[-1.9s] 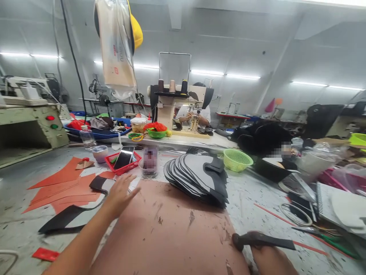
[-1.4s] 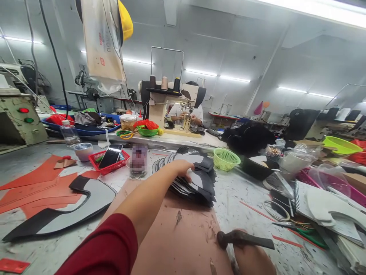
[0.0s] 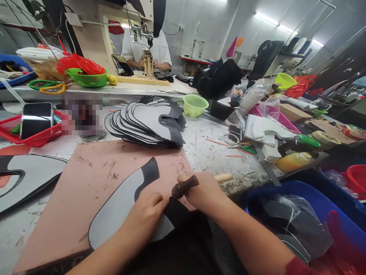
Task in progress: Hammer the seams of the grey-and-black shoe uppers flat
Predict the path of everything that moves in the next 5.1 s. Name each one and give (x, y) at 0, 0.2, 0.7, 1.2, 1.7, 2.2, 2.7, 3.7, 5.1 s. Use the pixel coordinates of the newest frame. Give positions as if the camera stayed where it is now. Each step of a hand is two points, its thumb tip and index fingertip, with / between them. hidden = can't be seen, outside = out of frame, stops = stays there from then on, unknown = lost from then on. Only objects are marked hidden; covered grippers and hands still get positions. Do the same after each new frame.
wooden-handled hammer: (189, 184) (181, 182) (180, 190) (170, 196) (163, 194) (154, 200) (160, 183) (142, 198) (135, 202)
grey-and-black shoe upper: (114, 214) (116, 211) (114, 213) (111, 212) (117, 204) (121, 251) (152, 226) (138, 231) (148, 184)
left hand: (161, 203)/(168, 205) (159, 204)/(167, 207) (153, 206)/(160, 210) (145, 213)/(151, 219) (134, 217)/(143, 220) (128, 217)/(138, 226) (135, 207)/(139, 211) (112, 225)/(129, 224) (97, 226)/(119, 227)
right hand: (183, 187)/(183, 189) (180, 184)/(179, 187) (179, 187)/(177, 189) (169, 195)/(169, 197) (161, 199)/(160, 201) (153, 206)/(152, 210) (161, 189)/(159, 190) (140, 203)/(139, 205) (134, 209)/(133, 208)

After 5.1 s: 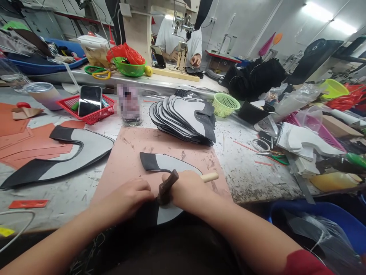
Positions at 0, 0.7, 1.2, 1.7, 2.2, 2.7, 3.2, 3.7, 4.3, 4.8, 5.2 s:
wooden-handled hammer: (172, 183) (159, 184) (184, 167) (207, 167) (226, 167) (226, 167) (226, 167) (230, 169) (227, 181) (223, 194) (216, 192)
grey-and-black shoe upper: (180, 170) (180, 169) (179, 186) (71, 146) (77, 150) stops
grey-and-black shoe upper: (188, 114) (188, 114) (188, 114) (188, 114) (190, 115) (189, 112) (189, 111) (200, 167) (218, 173) (207, 164) (161, 109)
left hand: (141, 195)/(157, 200) (121, 225)/(143, 213) (181, 218)/(187, 206) (39, 169)/(60, 164) (186, 130)/(189, 126) (192, 127)/(190, 126) (197, 124)/(193, 122) (182, 211)/(191, 209) (208, 169)/(228, 177) (206, 134)/(205, 139) (186, 64)/(181, 63)
right hand: (172, 188)/(169, 188) (159, 187)/(156, 188) (181, 174)/(178, 174) unknown

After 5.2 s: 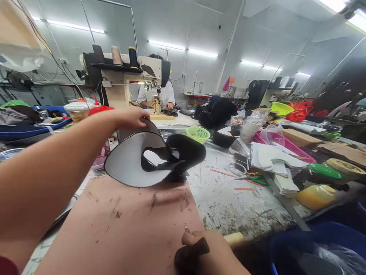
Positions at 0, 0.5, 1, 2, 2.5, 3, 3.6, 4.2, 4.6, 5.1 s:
wooden-handled hammer: (196, 250) (239, 216) (232, 215) (220, 212) (236, 216) (190, 244) (188, 236) (185, 234) (176, 247) (165, 249)
grey-and-black shoe upper: (130, 160) (143, 151) (139, 152) (107, 274) (111, 267) (111, 262) (116, 257) (115, 258) (112, 260) (120, 259)
left hand: (146, 124)/(144, 122) (137, 143)/(132, 137) (144, 170)/(145, 149) (126, 235)/(133, 227) (151, 263)/(153, 226) (161, 258)/(170, 257) (163, 256)/(172, 264) (154, 259)/(163, 271) (145, 266)/outside (138, 272)/outside
right hand: (188, 248)/(188, 254) (222, 202)/(213, 191) (165, 142)/(161, 143) (227, 212)/(218, 202) (233, 216)/(226, 207) (187, 248)/(185, 247) (184, 236)/(185, 239) (183, 240)/(182, 242) (172, 244)/(172, 250) (165, 251)/(163, 259)

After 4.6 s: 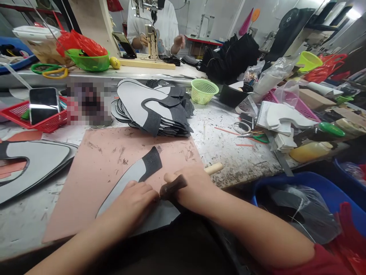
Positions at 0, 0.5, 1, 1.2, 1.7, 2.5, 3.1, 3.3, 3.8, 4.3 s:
wooden-handled hammer: (178, 185) (168, 186) (165, 174) (166, 172) (156, 179) (157, 181) (166, 173) (169, 172) (160, 181) (150, 185)
grey-and-black shoe upper: (120, 195) (124, 196) (131, 232) (132, 232) (121, 237) (146, 214) (146, 204) (155, 170) (153, 165) (151, 166)
left hand: (151, 197)/(159, 204) (146, 202)/(153, 205) (141, 195)/(146, 201) (135, 197)/(147, 201) (126, 199)/(142, 203) (134, 201)/(144, 203) (138, 198)/(148, 200) (146, 195)/(153, 197) (135, 198)/(147, 201) (120, 207)/(133, 210)
right hand: (174, 183)/(175, 187) (169, 188)/(167, 193) (168, 179)/(166, 182) (166, 180)/(164, 184) (158, 185)/(156, 189) (160, 182)/(158, 184) (166, 178)/(163, 181) (172, 177)/(169, 178) (163, 184)/(160, 187) (154, 188)/(149, 190)

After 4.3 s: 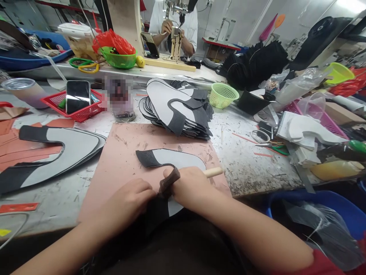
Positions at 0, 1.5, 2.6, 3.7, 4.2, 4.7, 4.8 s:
wooden-handled hammer: (173, 180) (223, 162) (222, 161) (183, 192) (187, 194) (221, 174) (206, 171)
grey-and-black shoe upper: (186, 161) (54, 154) (66, 146) stops
grey-and-black shoe upper: (161, 98) (161, 98) (158, 138) (145, 180) (150, 187) (128, 178) (127, 179)
left hand: (145, 196)/(156, 201) outside/(31, 175) (196, 172)/(202, 163) (168, 80)/(171, 82) (173, 177)/(179, 161) (170, 178)/(170, 169) (173, 180)/(176, 177)
right hand: (177, 183)/(172, 184) (215, 165)/(211, 166) (217, 161)/(213, 162) (177, 202)/(175, 202) (176, 210)/(174, 199) (212, 172)/(205, 175) (204, 170)/(199, 173)

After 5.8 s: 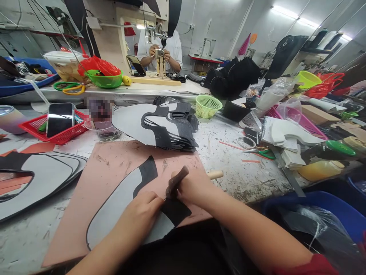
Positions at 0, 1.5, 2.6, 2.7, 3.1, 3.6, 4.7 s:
wooden-handled hammer: (180, 180) (157, 198) (174, 180) (172, 182) (170, 187) (161, 198) (169, 198)
grey-and-black shoe upper: (112, 212) (132, 246) (165, 224) (172, 218) (167, 221) (160, 229) (167, 178)
left hand: (154, 205)/(163, 207) (132, 220)/(143, 226) (143, 209)/(150, 213) (149, 208)/(155, 211) (144, 214)/(152, 217) (132, 220)/(146, 225) (141, 216)/(149, 224)
right hand: (181, 183)/(180, 186) (160, 202)/(160, 207) (173, 187)/(171, 190) (176, 185)/(172, 185) (172, 192)/(169, 195) (162, 200)/(160, 204) (170, 201)/(166, 204)

